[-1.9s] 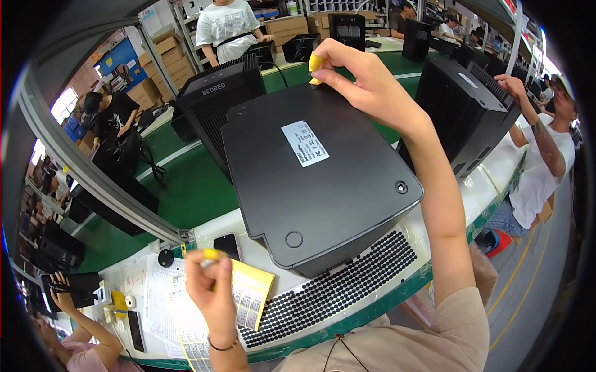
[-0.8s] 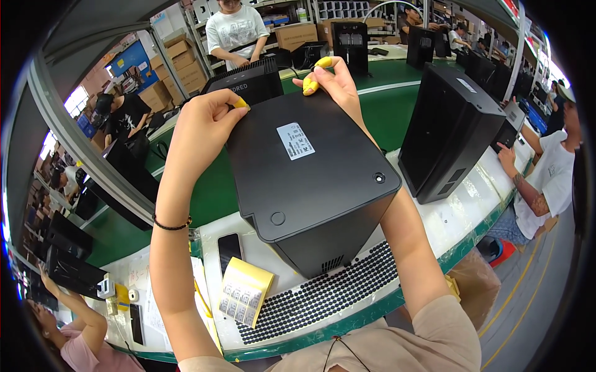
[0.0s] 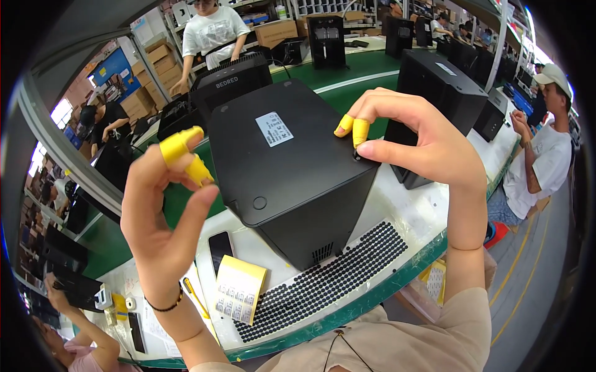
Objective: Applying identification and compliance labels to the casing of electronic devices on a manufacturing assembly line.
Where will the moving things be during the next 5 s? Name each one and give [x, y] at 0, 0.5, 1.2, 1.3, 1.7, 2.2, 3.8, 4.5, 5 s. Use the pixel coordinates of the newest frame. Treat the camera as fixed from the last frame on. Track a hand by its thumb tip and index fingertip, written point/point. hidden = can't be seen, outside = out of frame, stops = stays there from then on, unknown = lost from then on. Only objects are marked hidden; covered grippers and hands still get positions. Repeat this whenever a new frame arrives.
black dehumidifier: [293, 172] [293, 172] [293, 172] [293, 172] [293, 172] [296, 169] [423, 119] [425, 115] [425, 115]
black dehumidifier: [229, 86] [229, 86] [229, 86] [229, 86] [229, 86] [229, 86] [229, 86] [301, 90] [312, 87]
round black rubber pad: hidden [243, 203] [263, 198] [262, 199] [258, 201] [256, 203] hidden hidden hidden
left hand: [209, 190]/[186, 148] [240, 207]/[232, 161] [255, 206]/[263, 185] [251, 201]/[260, 188] [248, 230]/[252, 218] [269, 216]/[275, 206] [383, 136]/[371, 140] [260, 50]/[231, 62] [253, 99]/[245, 88]
right hand: [365, 153]/[368, 142] [370, 198]/[372, 160] [362, 190]/[369, 157] [361, 191]/[368, 158] [363, 192]/[371, 159] [355, 212]/[382, 158] [480, 89]/[488, 84] [477, 135]/[482, 126] [380, 65]/[361, 88]

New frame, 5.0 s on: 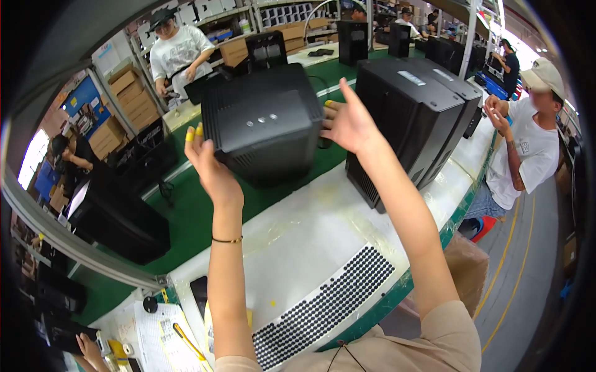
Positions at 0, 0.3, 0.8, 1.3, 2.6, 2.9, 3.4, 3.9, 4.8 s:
black dehumidifier: [263, 126] [298, 212] [224, 203] [290, 183] [294, 217] stops
small yellow label sheet: [224, 330] [224, 330] [224, 330] [224, 330] [248, 340] [248, 351] [246, 361] [255, 361] [297, 345]
left hand: [204, 142]/[196, 128] [271, 224]/[282, 211] [175, 222]/[175, 207] [272, 276]/[219, 239] [240, 356]/[210, 351] [287, 356]/[239, 338] [296, 358]/[250, 336] [289, 355]/[263, 333] [283, 342]/[283, 333]
right hand: [341, 81]/[324, 107] [343, 131]/[330, 144] [308, 157]/[295, 164] [315, 185]/[308, 180] [290, 324]/[281, 307] [294, 335]/[287, 329] [302, 331]/[295, 321] [295, 330]/[288, 322] [287, 339]/[286, 328]

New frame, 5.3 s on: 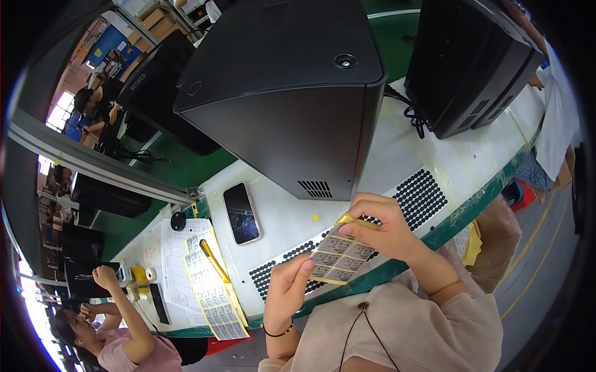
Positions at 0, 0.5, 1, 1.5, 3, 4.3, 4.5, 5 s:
black dehumidifier: [289, 98] [289, 98] [289, 98] [289, 98] [327, 186] [330, 189] [335, 186] [334, 182]
small yellow label sheet: [341, 255] [329, 254] [316, 262] [274, 259] hidden hidden hidden hidden
silver product label: hidden hidden hidden [362, 274] [359, 232] [355, 242] [361, 237] [357, 210]
left hand: [309, 262]/[315, 255] [288, 262]/[297, 255] [292, 264]/[298, 248] [251, 257]/[250, 249] [293, 354]/[192, 254] [285, 352]/[197, 252] [285, 343]/[204, 241] [294, 352]/[207, 270]
right hand: [341, 234]/[344, 227] [346, 224]/[341, 222] [336, 234]/[338, 228] [379, 270]/[390, 269] [350, 212]/outside [340, 216]/[333, 25] [352, 203]/[339, 11] [356, 156]/[366, 17]

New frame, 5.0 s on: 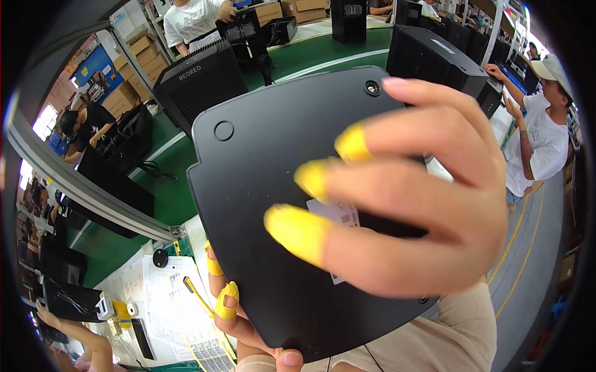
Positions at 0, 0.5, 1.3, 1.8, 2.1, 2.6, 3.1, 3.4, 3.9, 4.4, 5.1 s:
black dehumidifier: [312, 216] [274, 147] [282, 132] stops
silver product label: [337, 228] [245, 88] [263, 81] stops
round black rubber pad: hidden hidden hidden hidden [348, 94] [339, 103] [349, 111] stops
round black rubber pad: hidden hidden hidden hidden hidden hidden [201, 207] [221, 146] [235, 144] [230, 149] [230, 149]
round black rubber pad: hidden hidden hidden hidden hidden hidden [374, 109] [381, 107] [380, 97] [288, 38] [286, 38]
left hand: [296, 358]/[209, 293] [178, 158]/[181, 112] [315, 270]/[316, 262] [314, 268]/[314, 262] [315, 261]/[311, 256] [303, 267]/[299, 267] [195, 215]/[180, 208] [205, 147]/[196, 140] [218, 170]/[216, 150] [236, 198]/[216, 162] [231, 190]/[215, 163]
right hand: [336, 188]/[346, 105] [455, 186]/[455, 169] [332, 261]/[326, 256] [364, 200]/[376, 190] [358, 101]/[364, 81] [347, 108]/[354, 89] [369, 112]/[384, 95] [375, 112]/[389, 100] [378, 100]/[388, 89] [294, 33]/[300, 29] [290, 35]/[292, 39]

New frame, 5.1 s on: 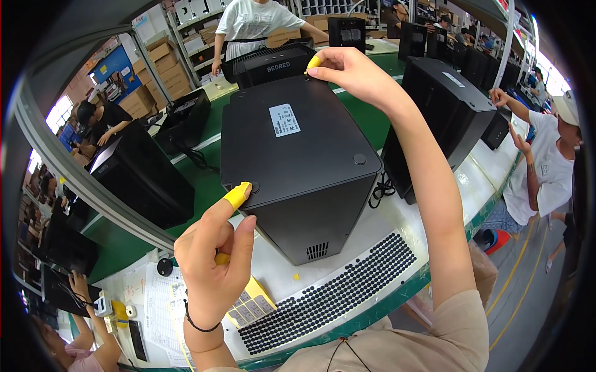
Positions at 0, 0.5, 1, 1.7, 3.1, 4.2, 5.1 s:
black dehumidifier: [300, 167] [300, 167] [300, 167] [300, 167] [292, 163] [440, 130] [442, 120]
black dehumidifier: [275, 65] [275, 65] [275, 65] [275, 65] [275, 65] [275, 65] [345, 83]
silver product label: [284, 120] [284, 120] [284, 120] [284, 120] [273, 117] [450, 80] [450, 80]
round black rubber pad: [359, 159] [359, 159] [359, 159] [359, 159] [337, 153] hidden hidden
round black rubber pad: [253, 187] [253, 187] [253, 187] [253, 187] [233, 180] hidden hidden
left hand: [248, 219]/[237, 195] [250, 219]/[237, 192] [227, 86]/[196, 60] [242, 89]/[239, 74] [265, 213]/[279, 207] [390, 146]/[373, 147] [303, 63]/[286, 67]
right hand: [310, 71]/[312, 74] [317, 78]/[317, 79] [305, 76]/[289, 67] [306, 73]/[294, 70] [360, 246]/[363, 219] [434, 174]/[456, 162] [379, 68]/[391, 64]

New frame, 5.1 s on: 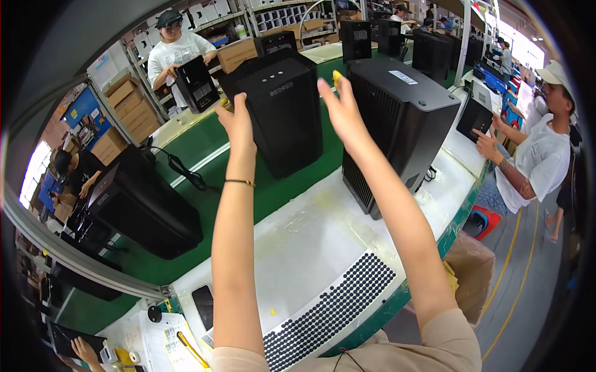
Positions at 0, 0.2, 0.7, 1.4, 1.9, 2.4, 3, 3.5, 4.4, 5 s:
black dehumidifier: [277, 113] [285, 120] [269, 234] [267, 228] [272, 218] [282, 223] [282, 223] [282, 223] [284, 250] [297, 283]
small yellow label sheet: [210, 337] [210, 337] [210, 337] [210, 337] [210, 337] [222, 344] outside [235, 349] hidden hidden
silver product label: hidden hidden hidden hidden hidden hidden hidden outside [212, 338] [276, 324]
left hand: [241, 94]/[229, 100] [253, 132]/[240, 130] [269, 221]/[276, 207] [296, 269]/[227, 230] [307, 299]/[244, 269] [218, 338]/[208, 330] [260, 355]/[255, 353] [237, 335]/[231, 329] [251, 370]/[166, 324] outside
right hand: [319, 83]/[336, 74] [318, 68]/[323, 67] [339, 201]/[347, 165] [329, 214]/[315, 200] [323, 210]/[327, 199] [392, 264]/[394, 241] [276, 345]/[271, 344] outside [252, 325]/[136, 318] [227, 293]/[189, 220]

